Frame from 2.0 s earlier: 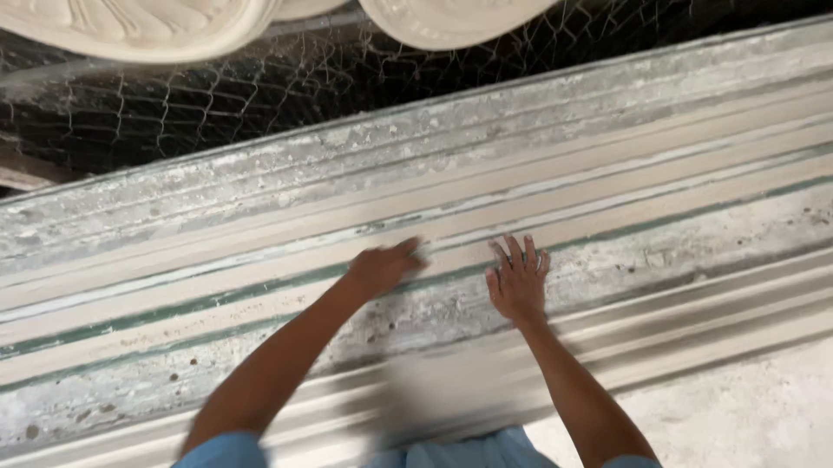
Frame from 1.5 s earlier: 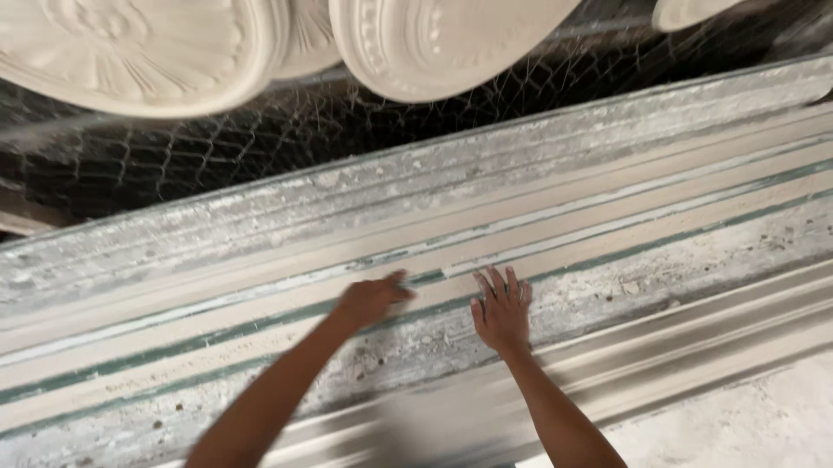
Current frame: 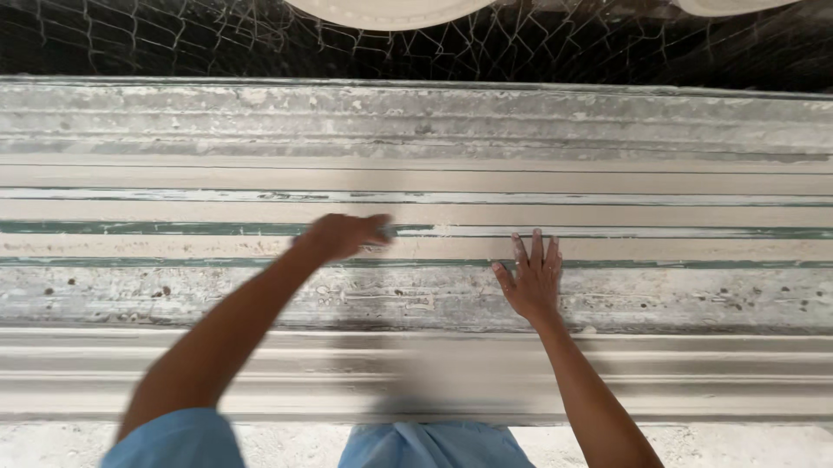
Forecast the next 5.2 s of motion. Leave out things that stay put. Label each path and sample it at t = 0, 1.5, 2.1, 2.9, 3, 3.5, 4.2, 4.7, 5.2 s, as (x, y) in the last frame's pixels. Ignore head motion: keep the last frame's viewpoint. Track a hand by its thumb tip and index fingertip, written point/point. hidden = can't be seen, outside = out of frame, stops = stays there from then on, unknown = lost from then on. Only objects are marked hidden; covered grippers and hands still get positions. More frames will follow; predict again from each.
metal scraper with purple handle: (372, 234) (467, 244) (484, 244) (411, 257) (459, 251) (467, 250) (558, 254) (560, 255) (545, 257)
left hand: (360, 245)/(390, 243) (457, 249)/(473, 255) (468, 246)/(491, 256) (401, 267)/(432, 263) (452, 261)/(478, 260) (452, 257)/(482, 262) (539, 258)/(558, 265) (544, 268)/(559, 273) (527, 268)/(555, 268)
right hand: (495, 268)/(514, 237) (479, 273)/(499, 244) (486, 277)/(517, 243) (565, 284)/(582, 252) (564, 285)/(581, 252) (563, 283)/(582, 253) (564, 285)/(585, 251) (569, 287)/(595, 253) (693, 288)/(717, 257)

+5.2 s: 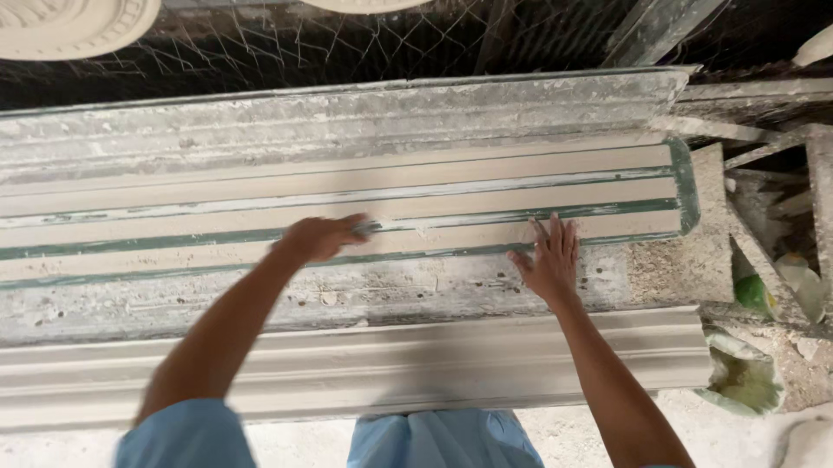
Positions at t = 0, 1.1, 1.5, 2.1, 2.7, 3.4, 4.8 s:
metal scraper with purple handle: (357, 231) (385, 233) (442, 229) (431, 228) (503, 227) (538, 248) outside
left hand: (337, 243)/(369, 241) (364, 246)/(398, 245) (423, 240)/(452, 243) (412, 240)/(444, 242) (483, 237)/(514, 240) (539, 259)/(547, 229) outside
right hand: (508, 252)/(535, 218) (521, 253)/(539, 223) (521, 256)/(539, 228) (515, 257)/(534, 231) (591, 255)/(618, 241) (599, 249)/(627, 236) (148, 325)/(161, 324)

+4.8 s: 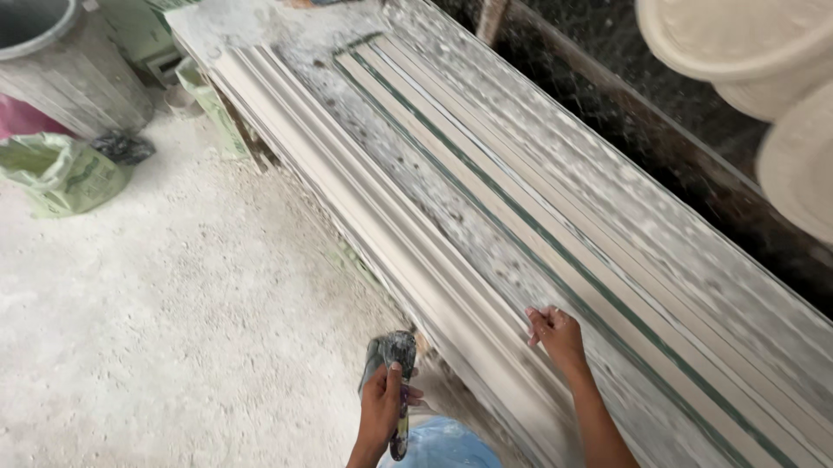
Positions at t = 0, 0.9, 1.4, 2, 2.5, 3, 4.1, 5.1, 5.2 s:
metal scraper with purple handle: (398, 377) (397, 53) (404, 61) (399, 53) (400, 57) (397, 52) (381, 37) (412, 62) (410, 63)
left hand: (395, 360)/(412, 371) (378, 63)/(378, 44) (398, 62)/(403, 45) (400, 62)/(400, 35) (397, 61)/(399, 40) (395, 59)/(398, 38) (364, 26)/(385, 51) (401, 60)/(413, 74) (396, 59)/(407, 75)
right hand: (535, 314)/(530, 317) (392, 64)/(404, 59) (398, 60)/(408, 57) (394, 52)/(404, 48) (391, 50)/(402, 48) (390, 52)/(402, 50) (449, 155)/(469, 161) (442, 155)/(464, 159) (442, 154)/(464, 158)

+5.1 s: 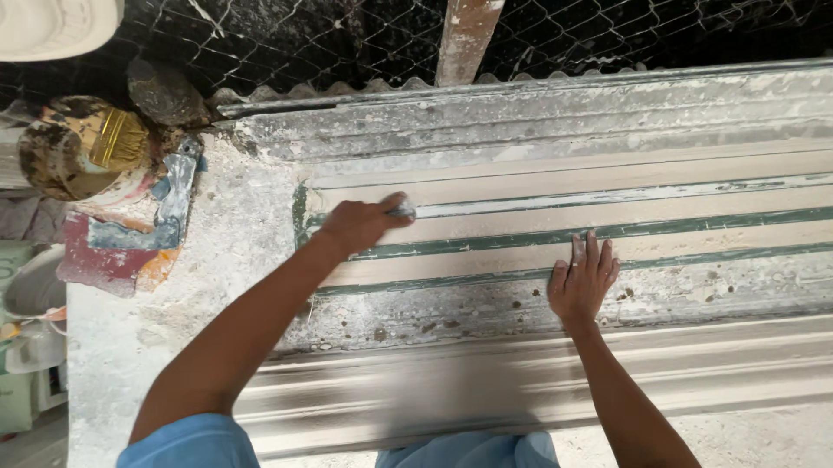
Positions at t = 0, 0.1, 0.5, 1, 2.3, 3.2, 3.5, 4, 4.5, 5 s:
metal scraper with purple handle: (393, 213) (385, 215) (389, 220) (390, 224) (420, 212) (437, 214) (424, 210) (458, 210) (529, 212) (534, 209)
left hand: (381, 227)/(412, 223) (369, 231)/(399, 228) (358, 232)/(396, 234) (371, 238)/(405, 238) (403, 224)/(434, 227) (422, 225)/(450, 229) (398, 221)/(430, 229) (445, 220)/(469, 228) (514, 226)/(537, 226) (514, 225)/(542, 222)
right hand: (560, 261)/(575, 237) (562, 261)/(575, 236) (560, 262)/(573, 237) (558, 262)/(571, 238) (555, 262)/(566, 239) (549, 266)/(563, 243) (548, 268)/(563, 244) (547, 269)/(560, 245) (544, 269)/(554, 245) (653, 242)/(653, 219)

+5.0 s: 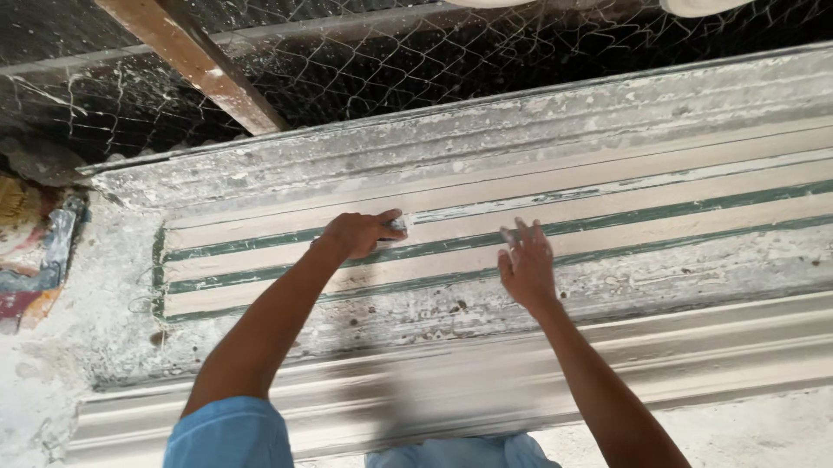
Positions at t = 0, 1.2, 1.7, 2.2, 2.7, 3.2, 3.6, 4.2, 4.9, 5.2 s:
metal scraper with purple handle: (389, 227) (393, 222) (397, 224) (466, 245) (515, 332) (541, 326) (527, 312) (467, 273) (449, 220) (491, 213)
left hand: (369, 243)/(400, 239) (375, 238)/(411, 233) (385, 237)/(417, 232) (454, 258)/(476, 239) (525, 328)/(509, 343) (536, 328)/(536, 322) (524, 321)/(519, 320) (457, 296)/(480, 269) (434, 233)/(464, 232) (480, 227)/(498, 228)
right hand: (504, 251)/(507, 229) (536, 250)/(542, 227) (537, 255)/(543, 231) (558, 280)/(556, 272) (568, 293)/(546, 278) (601, 327)/(557, 304) (558, 319)/(524, 312) (539, 310)/(540, 300) (561, 251)/(571, 230) (562, 254)/(568, 231)

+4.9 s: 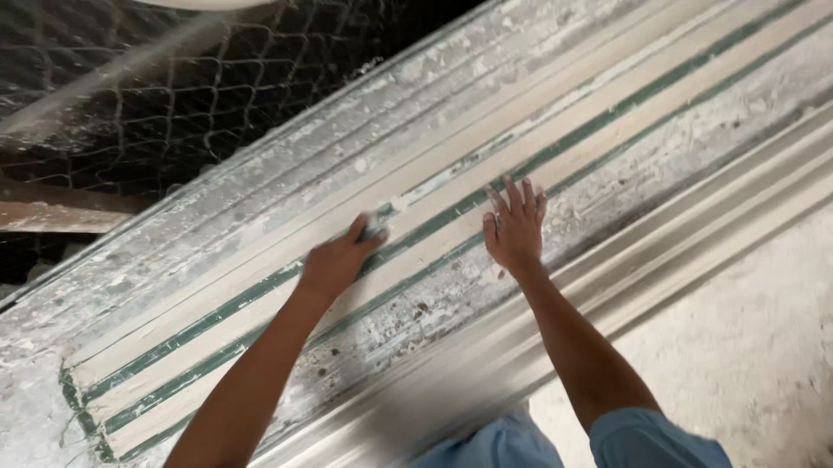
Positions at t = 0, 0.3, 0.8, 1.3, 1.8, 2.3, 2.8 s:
metal scraper with purple handle: (366, 233) (404, 205) (421, 193) (444, 180) (414, 196) (435, 189) (450, 172)
left hand: (358, 253)/(387, 237) (401, 225)/(418, 217) (415, 219)/(432, 206) (438, 202)/(458, 186) (414, 221)/(430, 196) (420, 214)/(450, 193) (441, 192)/(467, 177)
right hand: (487, 211)/(487, 186) (489, 214)/(485, 189) (488, 211)/(488, 187) (499, 207)/(499, 181) (561, 133)/(551, 110) (556, 141)/(551, 114) (554, 144)/(550, 112)

